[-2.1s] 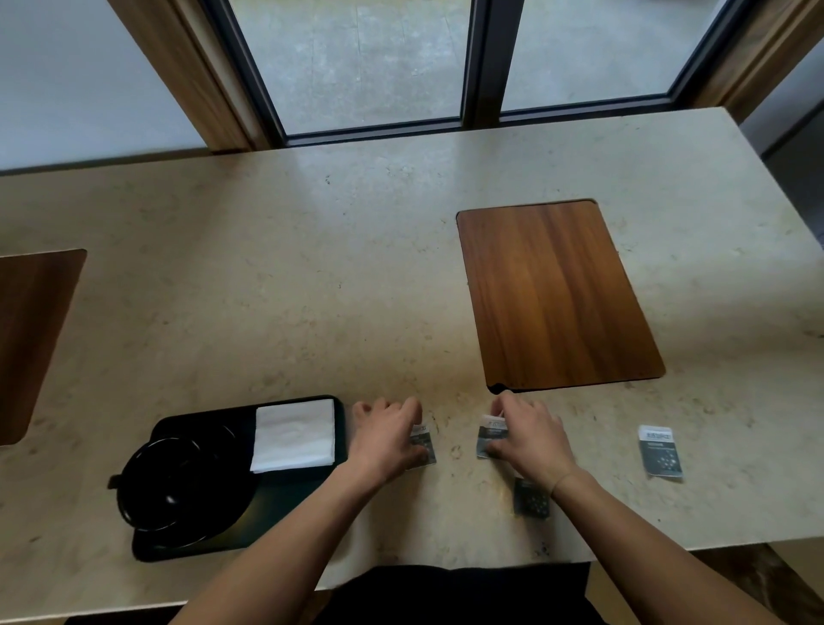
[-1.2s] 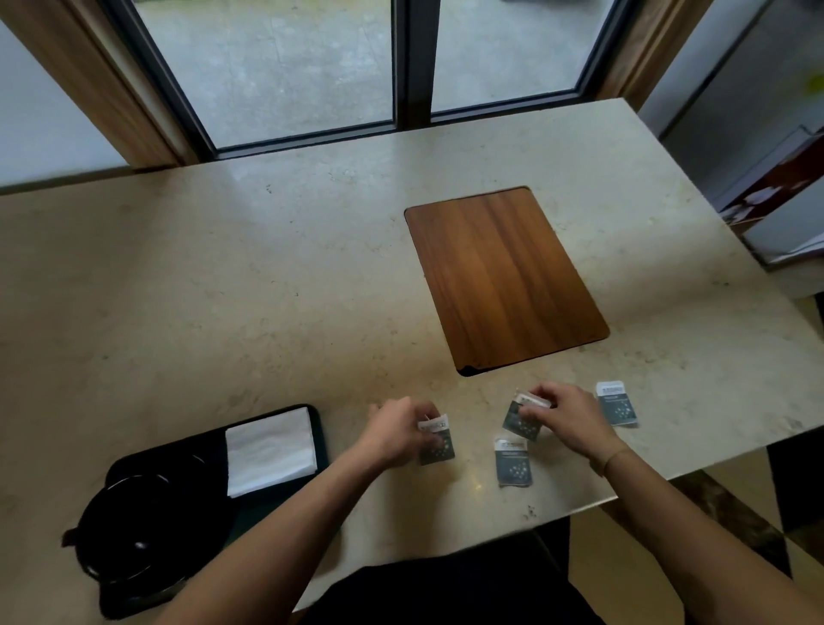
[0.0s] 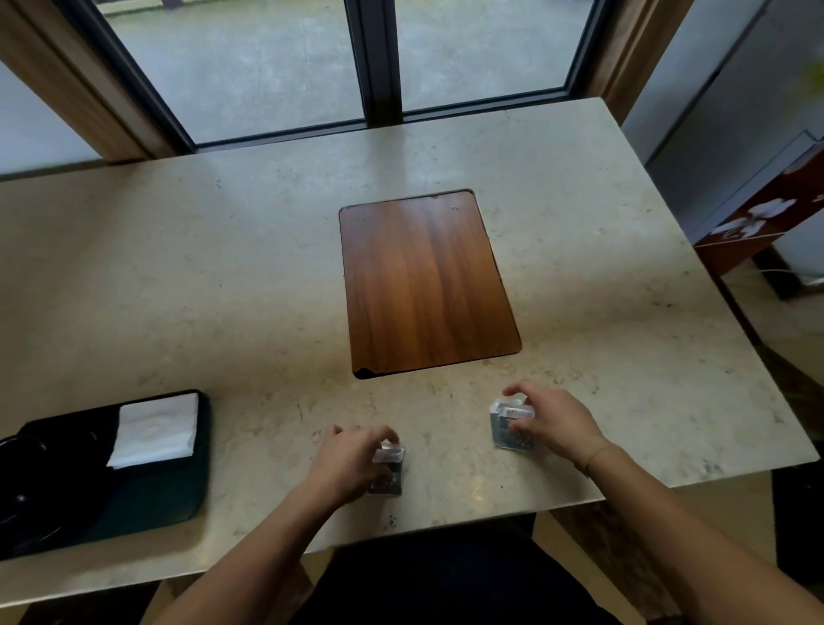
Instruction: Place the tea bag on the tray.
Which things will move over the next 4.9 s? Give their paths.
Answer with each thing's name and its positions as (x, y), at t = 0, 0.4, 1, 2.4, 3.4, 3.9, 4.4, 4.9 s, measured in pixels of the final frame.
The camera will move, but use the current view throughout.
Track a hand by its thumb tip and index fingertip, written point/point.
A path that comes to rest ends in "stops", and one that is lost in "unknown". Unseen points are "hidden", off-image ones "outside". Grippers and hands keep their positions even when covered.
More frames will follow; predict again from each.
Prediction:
grey-green tea bag packet: (388, 469) (386, 470) (386, 472) (194, 489) (151, 499) (156, 495) (128, 502) (121, 508)
grey-green tea bag packet: (514, 427) (511, 427) (510, 428) (277, 467) (171, 495) (170, 493) (160, 497) (157, 494)
grey-green tea bag packet: (389, 478) (388, 479) (388, 481) (184, 499) (143, 506) (148, 503) (118, 509) hidden
grey-green tea bag packet: (506, 423) (505, 426) (504, 427) (266, 471) (162, 499) (161, 497) (152, 501) hidden
left hand: (392, 461)/(396, 434) (392, 463)/(392, 437) (390, 458)/(385, 442) (184, 498)/(178, 482) (128, 496)/(131, 469) (132, 488)/(132, 465) (105, 492)/(104, 466) (5, 521)/(6, 502)
right hand: (509, 421)/(505, 389) (503, 420)/(499, 391) (500, 419)/(507, 404) (271, 464)/(274, 452) (165, 487)/(163, 475) (163, 483)/(173, 455) (153, 480)/(164, 453) (117, 479)/(131, 450)

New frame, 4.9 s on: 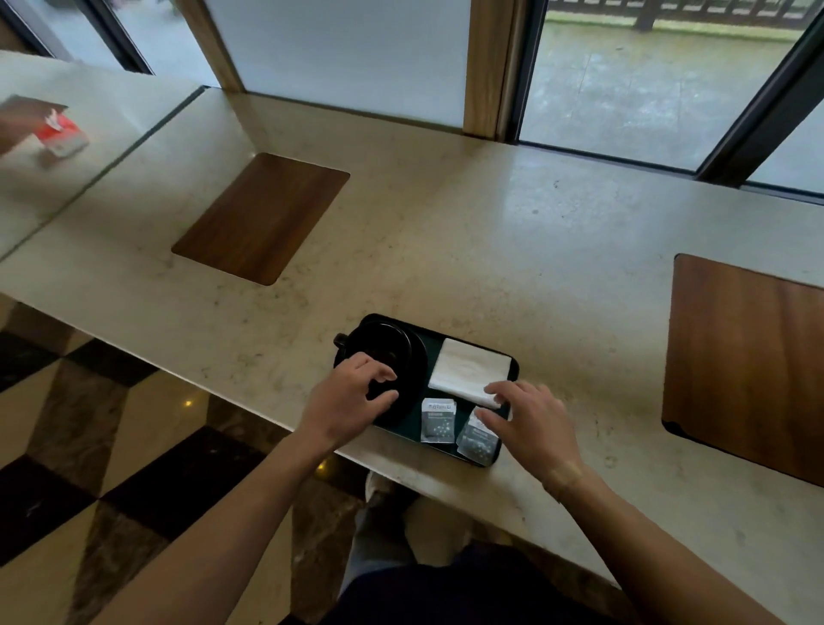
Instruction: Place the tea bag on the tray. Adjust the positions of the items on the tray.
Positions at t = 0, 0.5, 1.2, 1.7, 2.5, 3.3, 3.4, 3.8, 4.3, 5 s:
left hand: (392, 390)/(391, 374) (331, 353)/(326, 342) (336, 362)/(337, 346) (342, 349)/(348, 336) (350, 327)/(352, 315) (339, 350)/(346, 336) (342, 345)/(351, 332) (353, 334)/(367, 326) (341, 353)/(344, 335) (345, 342)/(359, 324)
right hand: (476, 405)/(483, 385) (423, 365)/(429, 343) (422, 358)/(420, 333) (421, 368)/(426, 333) (418, 356)/(427, 334) (424, 340)/(415, 325) (424, 346)/(419, 329) (424, 367)/(424, 341) (426, 354)/(425, 323) (422, 367)/(418, 322)

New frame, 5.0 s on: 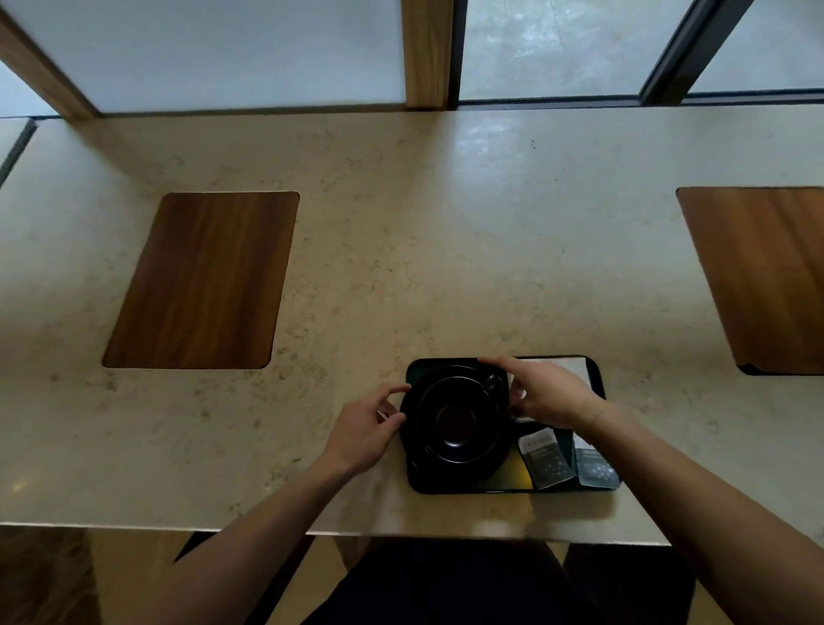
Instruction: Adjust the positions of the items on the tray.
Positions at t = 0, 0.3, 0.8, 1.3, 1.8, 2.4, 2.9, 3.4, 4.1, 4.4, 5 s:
left hand: (405, 411)/(411, 382) (407, 389)/(423, 368) (412, 394)/(415, 371) (406, 416)/(412, 381) (406, 408)/(415, 375) (404, 408)/(415, 376) (406, 408)/(417, 374) (424, 373)/(427, 346) (572, 392)/(567, 369) (560, 396)/(551, 374) (535, 392)/(532, 363)
right hand: (506, 407)/(478, 356) (506, 430)/(490, 372) (501, 429)/(495, 377) (499, 439)/(486, 368) (499, 445)/(493, 375) (499, 443)/(492, 377) (500, 443)/(493, 376) (542, 426)/(533, 366) (643, 402)/(632, 371) (631, 403)/(622, 374) (576, 399)/(572, 373)

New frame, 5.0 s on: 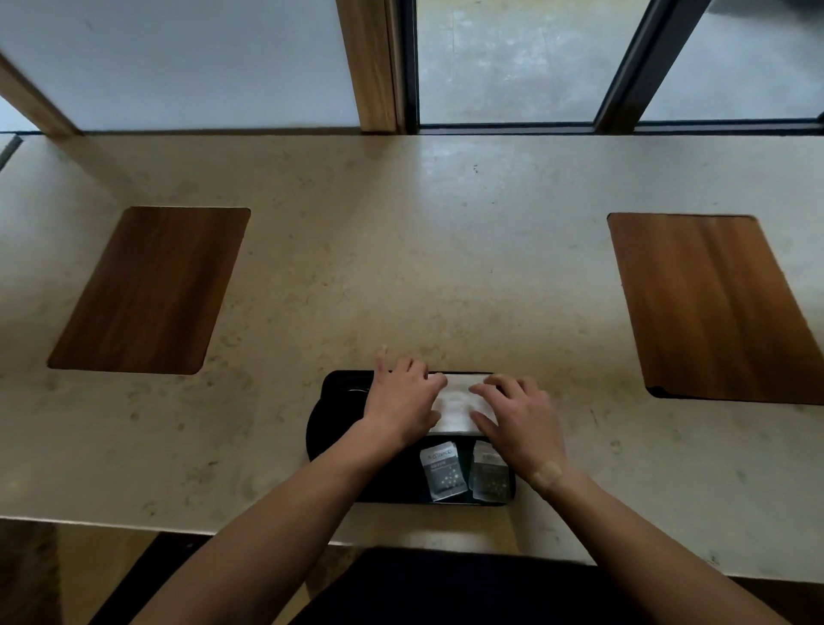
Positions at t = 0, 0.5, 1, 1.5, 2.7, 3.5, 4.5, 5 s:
left hand: (436, 405)/(439, 378) (437, 411)/(442, 382) (444, 409)/(449, 381) (441, 409)/(446, 380) (420, 507)/(417, 497) (419, 502)/(417, 481) stops
right hand: (475, 414)/(475, 389) (475, 424)/(478, 403) (481, 428)/(485, 405) (479, 433)/(483, 408) (475, 506)/(473, 477) (455, 518)/(453, 492) (455, 512)/(455, 496) (452, 513)/(454, 500)

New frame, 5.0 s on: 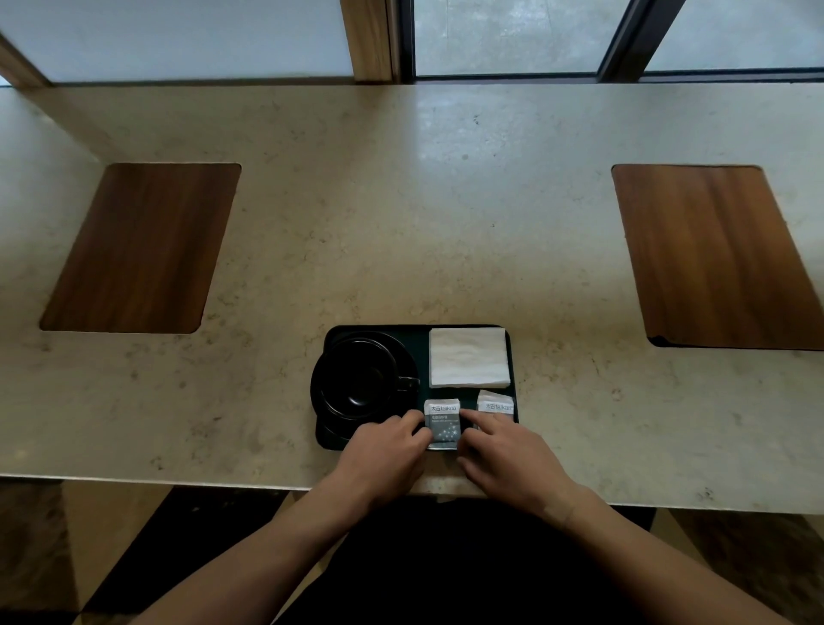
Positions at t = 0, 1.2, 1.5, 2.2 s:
left hand: (424, 452)/(424, 431) (488, 414)/(487, 384) (486, 414)/(478, 396) (480, 415)/(479, 396)
right hand: (459, 457)/(460, 446) (498, 435)/(508, 389) (497, 437)/(507, 391) (494, 439)/(511, 399)

